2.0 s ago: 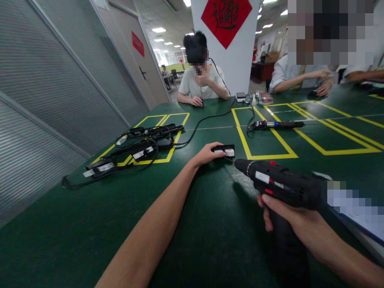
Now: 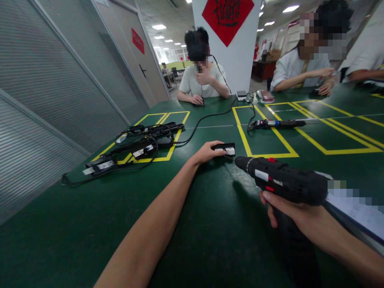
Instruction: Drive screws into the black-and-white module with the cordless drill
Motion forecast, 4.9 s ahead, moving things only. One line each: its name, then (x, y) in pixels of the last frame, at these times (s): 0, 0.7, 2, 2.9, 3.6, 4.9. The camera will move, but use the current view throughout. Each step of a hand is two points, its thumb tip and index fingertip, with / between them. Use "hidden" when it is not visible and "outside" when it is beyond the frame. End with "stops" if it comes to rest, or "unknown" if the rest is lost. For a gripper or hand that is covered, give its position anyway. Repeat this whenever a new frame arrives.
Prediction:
black cordless drill: (287, 193) (287, 193) (286, 193) (278, 185) (243, 195) (253, 210)
right hand: (266, 194)/(263, 208) (265, 193)/(263, 207) (264, 193)/(260, 204) (267, 193)/(265, 174) (247, 216)/(250, 181) (230, 157)/(230, 150)

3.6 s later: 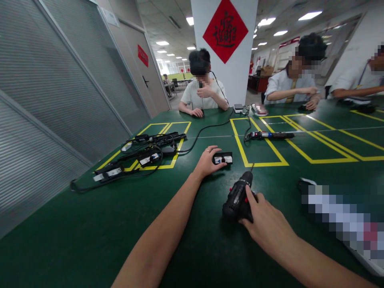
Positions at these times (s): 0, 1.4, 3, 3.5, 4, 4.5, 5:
black cordless drill: (241, 200) (252, 216) stops
black module casing: (223, 157) (225, 158) hidden (223, 159) (223, 158) (221, 158) (214, 159)
white breaker module: (223, 160) (226, 160) hidden (224, 161) (223, 159) (221, 158) (225, 151)
left hand: (226, 165)/(223, 151) (224, 164)/(225, 157) (140, 190)/(147, 176) unknown
right hand: (245, 217)/(246, 187) (229, 165)/(229, 159) unknown

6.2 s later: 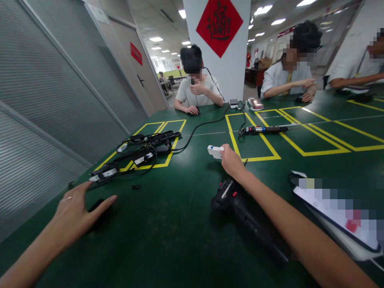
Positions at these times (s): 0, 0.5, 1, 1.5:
white breaker module: (216, 151) (193, 171) (104, 189) (81, 208)
right hand: (218, 156)/(219, 150) (191, 177)/(188, 171) (197, 178)/(196, 172) (197, 179)/(196, 173)

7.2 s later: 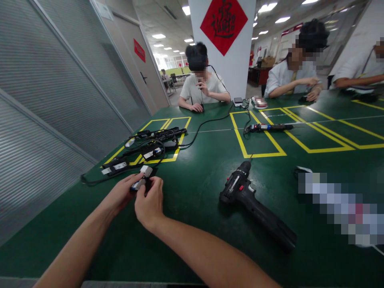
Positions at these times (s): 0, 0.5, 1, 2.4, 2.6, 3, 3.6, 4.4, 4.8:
black cordless drill: (249, 200) (249, 200) (242, 195) (243, 191) (243, 191) (239, 191) (241, 189) (272, 184) (277, 187)
black module casing: (142, 182) (205, 156) (223, 156) stops
white breaker module: (142, 178) (207, 157) (224, 158) (223, 157) (223, 158) (223, 158) stops
left hand: (146, 176)/(148, 175) (209, 158)/(206, 154) (225, 161)/(225, 152) (225, 162)/(224, 151) (225, 161)/(224, 151) stops
right hand: (142, 186)/(148, 179) (177, 245)/(178, 219) (250, 218)/(240, 193) (251, 204)/(247, 173) (252, 204)/(246, 175) (249, 204)/(246, 173) (250, 200)/(247, 171) (257, 183)/(250, 184) (265, 182)/(254, 182)

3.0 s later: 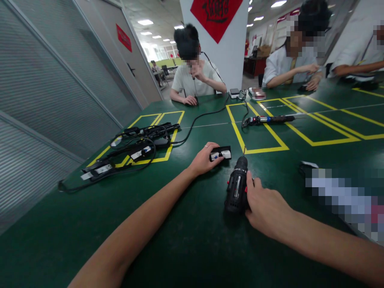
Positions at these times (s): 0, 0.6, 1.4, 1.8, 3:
black cordless drill: (239, 190) (241, 188) (277, 184) (284, 187) (280, 188)
right hand: (251, 207)/(248, 172) (253, 203)/(248, 169) (263, 185)/(253, 186) (272, 184)/(258, 184) (267, 185)/(261, 193)

